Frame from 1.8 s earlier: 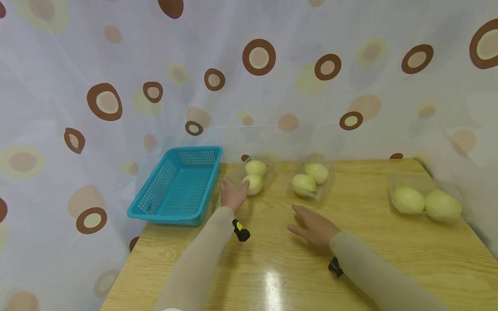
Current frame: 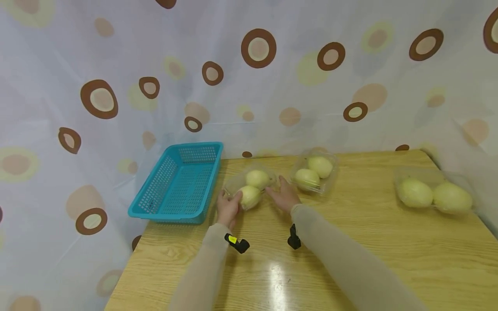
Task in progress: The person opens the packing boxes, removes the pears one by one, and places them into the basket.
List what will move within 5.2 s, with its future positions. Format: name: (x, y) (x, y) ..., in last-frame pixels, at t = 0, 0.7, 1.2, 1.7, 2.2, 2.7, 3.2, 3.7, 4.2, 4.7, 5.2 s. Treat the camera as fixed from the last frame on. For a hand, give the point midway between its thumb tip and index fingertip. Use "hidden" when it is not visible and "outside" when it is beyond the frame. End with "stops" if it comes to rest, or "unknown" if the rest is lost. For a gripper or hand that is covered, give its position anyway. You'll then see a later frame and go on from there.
clear plastic clamshell box: (251, 187) (253, 192) (253, 192) (255, 195) (257, 200) (261, 208) stops
pale yellow pear: (249, 197) (249, 201) (249, 201) (249, 204) (251, 210) (254, 217) (254, 220) (252, 215) stops
pale yellow pear: (258, 180) (259, 185) (260, 185) (263, 189) (266, 195) (271, 202) stops
left hand: (238, 189) (238, 191) (237, 190) (239, 190) (241, 194) (244, 199) (245, 201) (245, 194) (237, 208) (274, 226) (278, 222)
right hand: (277, 179) (279, 179) (280, 181) (282, 186) (287, 194) (291, 202) (291, 208) (290, 215) (292, 215) (291, 221) (289, 222)

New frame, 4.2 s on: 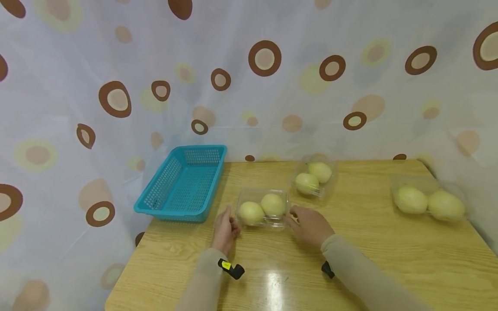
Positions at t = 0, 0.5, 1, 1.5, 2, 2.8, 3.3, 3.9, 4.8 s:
left hand: (239, 208) (274, 226) (278, 223) (278, 226) stops

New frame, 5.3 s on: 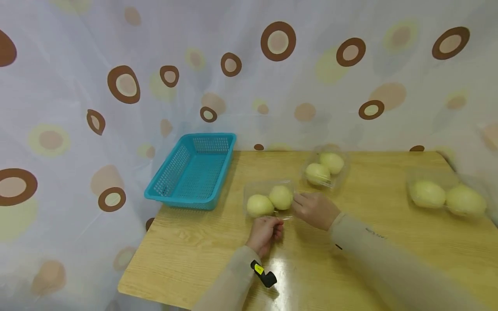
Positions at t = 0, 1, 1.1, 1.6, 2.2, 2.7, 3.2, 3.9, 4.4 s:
clear plastic clamshell box: (269, 200) (269, 199) (269, 199) (272, 193) (274, 191) stops
left hand: (287, 221) (287, 218) (287, 218) (286, 219) (286, 221) (287, 221) (288, 220) (285, 221) (277, 197)
right hand: (299, 203) (299, 201) (299, 199) (299, 174) (304, 174) (306, 191) (302, 202) stops

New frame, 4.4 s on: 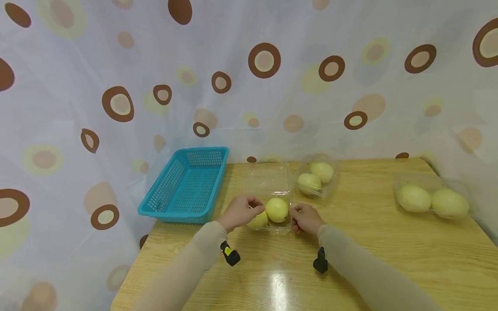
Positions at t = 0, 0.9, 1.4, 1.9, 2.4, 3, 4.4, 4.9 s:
pale yellow pear: (257, 219) (257, 218) (258, 218) (258, 218) (258, 217) (254, 206) (208, 178) (200, 180)
left hand: (269, 206) (267, 212) (266, 214) (267, 215) (266, 213) (261, 202) (218, 176) (208, 176)

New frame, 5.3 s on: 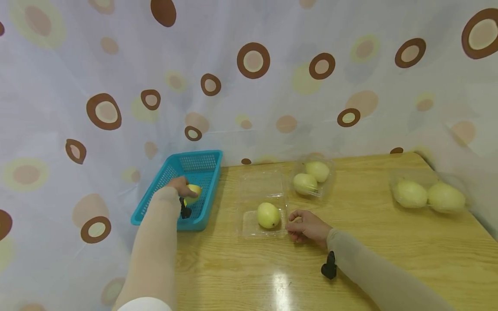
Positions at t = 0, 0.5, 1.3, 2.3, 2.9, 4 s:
pale yellow pear: (192, 194) (187, 199) (187, 202) (177, 200) stops
left hand: (201, 189) (197, 194) (195, 186) (256, 189) (267, 204) (278, 214)

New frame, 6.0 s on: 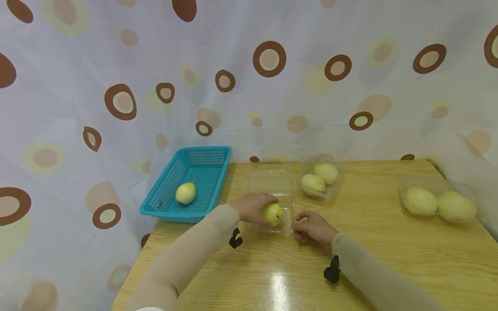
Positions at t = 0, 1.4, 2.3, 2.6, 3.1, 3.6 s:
pale yellow pear: (273, 214) (251, 194) (218, 178) (208, 181) (204, 183) (206, 187)
left hand: (280, 210) (260, 193) (228, 177) (218, 181) (214, 182) (215, 186)

